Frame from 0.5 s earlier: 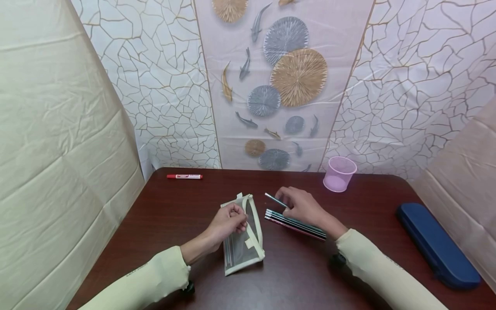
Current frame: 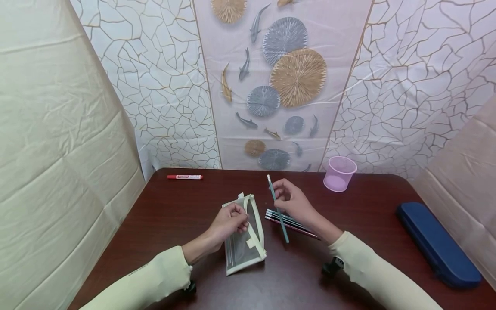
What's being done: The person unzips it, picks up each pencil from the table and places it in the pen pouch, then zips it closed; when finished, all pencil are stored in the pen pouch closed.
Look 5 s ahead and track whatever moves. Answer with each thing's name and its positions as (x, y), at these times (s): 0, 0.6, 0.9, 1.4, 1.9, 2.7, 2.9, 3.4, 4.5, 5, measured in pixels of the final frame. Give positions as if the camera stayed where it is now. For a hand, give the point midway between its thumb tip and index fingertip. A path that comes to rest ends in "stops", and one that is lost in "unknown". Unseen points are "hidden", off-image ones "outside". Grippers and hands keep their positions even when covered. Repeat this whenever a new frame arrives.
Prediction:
teal striped pencil: (278, 209) (263, 212) (260, 216) (257, 223) (255, 225) hidden hidden hidden hidden hidden
teal striped pencil: (295, 220) (295, 220) (295, 220) (295, 220) (295, 220) (295, 220) (295, 220) (295, 220) (303, 219) (302, 212)
right hand: (277, 196) (268, 199) (264, 205) (261, 211) (265, 204) (292, 200) (297, 208) (297, 214) (299, 215) (295, 205)

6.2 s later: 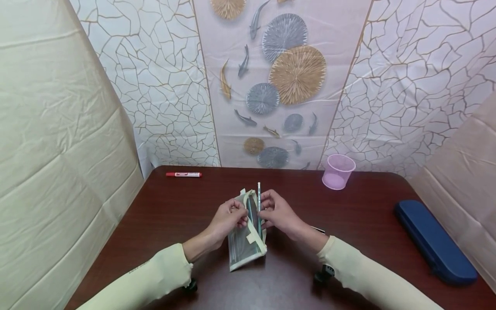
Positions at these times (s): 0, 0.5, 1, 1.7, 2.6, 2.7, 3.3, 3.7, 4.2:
right hand: (263, 206) (259, 212) (258, 211) (288, 190) (299, 212) (298, 213) (297, 215) (297, 214) (299, 211)

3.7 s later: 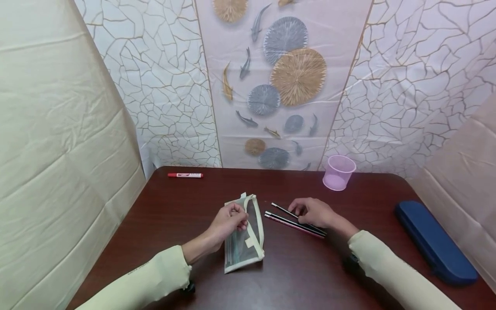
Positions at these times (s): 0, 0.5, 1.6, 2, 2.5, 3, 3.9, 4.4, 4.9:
black striped pencil: (299, 218) (300, 215) (281, 200) (269, 210) (261, 218) (258, 223) (255, 220) (253, 218) hidden
right hand: (298, 215) (300, 211) (284, 191) (274, 195) (266, 206) (262, 211) (260, 212) (258, 214) (274, 203)

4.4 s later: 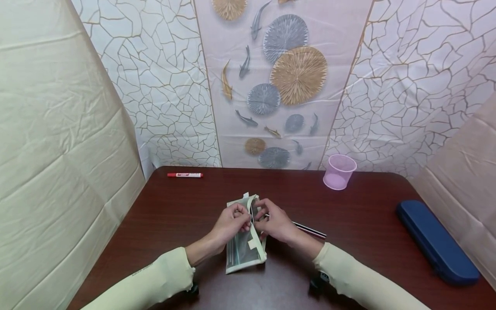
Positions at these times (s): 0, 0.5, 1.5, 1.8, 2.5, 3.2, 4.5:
black striped pencil: (298, 225) (298, 225) (298, 225) (297, 226) (304, 222) (299, 203) (266, 217)
right hand: (258, 214) (274, 203) (297, 218) (297, 219) (297, 213) (291, 192) (264, 208)

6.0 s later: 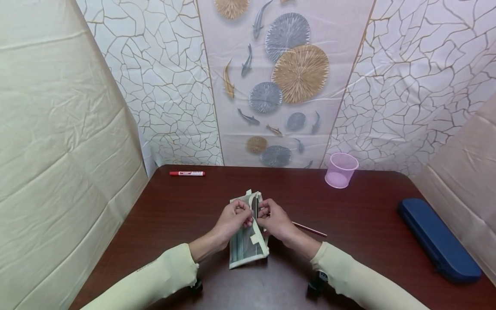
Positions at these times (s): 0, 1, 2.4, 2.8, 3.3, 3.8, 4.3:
pink patterned pencil: (298, 225) (298, 225) (291, 218) (282, 207) (264, 210) (258, 216) (254, 220)
right hand: (261, 213) (286, 205) (290, 211) (283, 199) (270, 194) (265, 206) (261, 212)

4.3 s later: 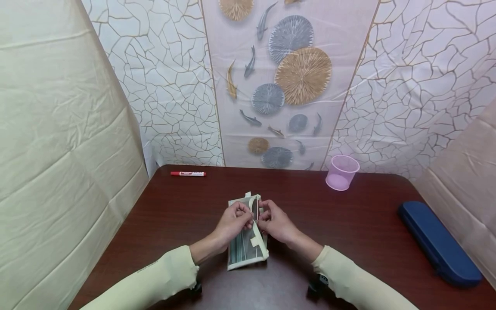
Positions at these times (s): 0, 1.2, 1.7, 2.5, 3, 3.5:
cream mesh zip pen pouch: (247, 232) (250, 226) (253, 219) (255, 219) (260, 218) (266, 216)
left hand: (257, 212) (258, 207) (261, 201) (267, 242) (265, 240) (263, 237)
right hand: (262, 213) (275, 238) (270, 239) (268, 240) (276, 231) (289, 221)

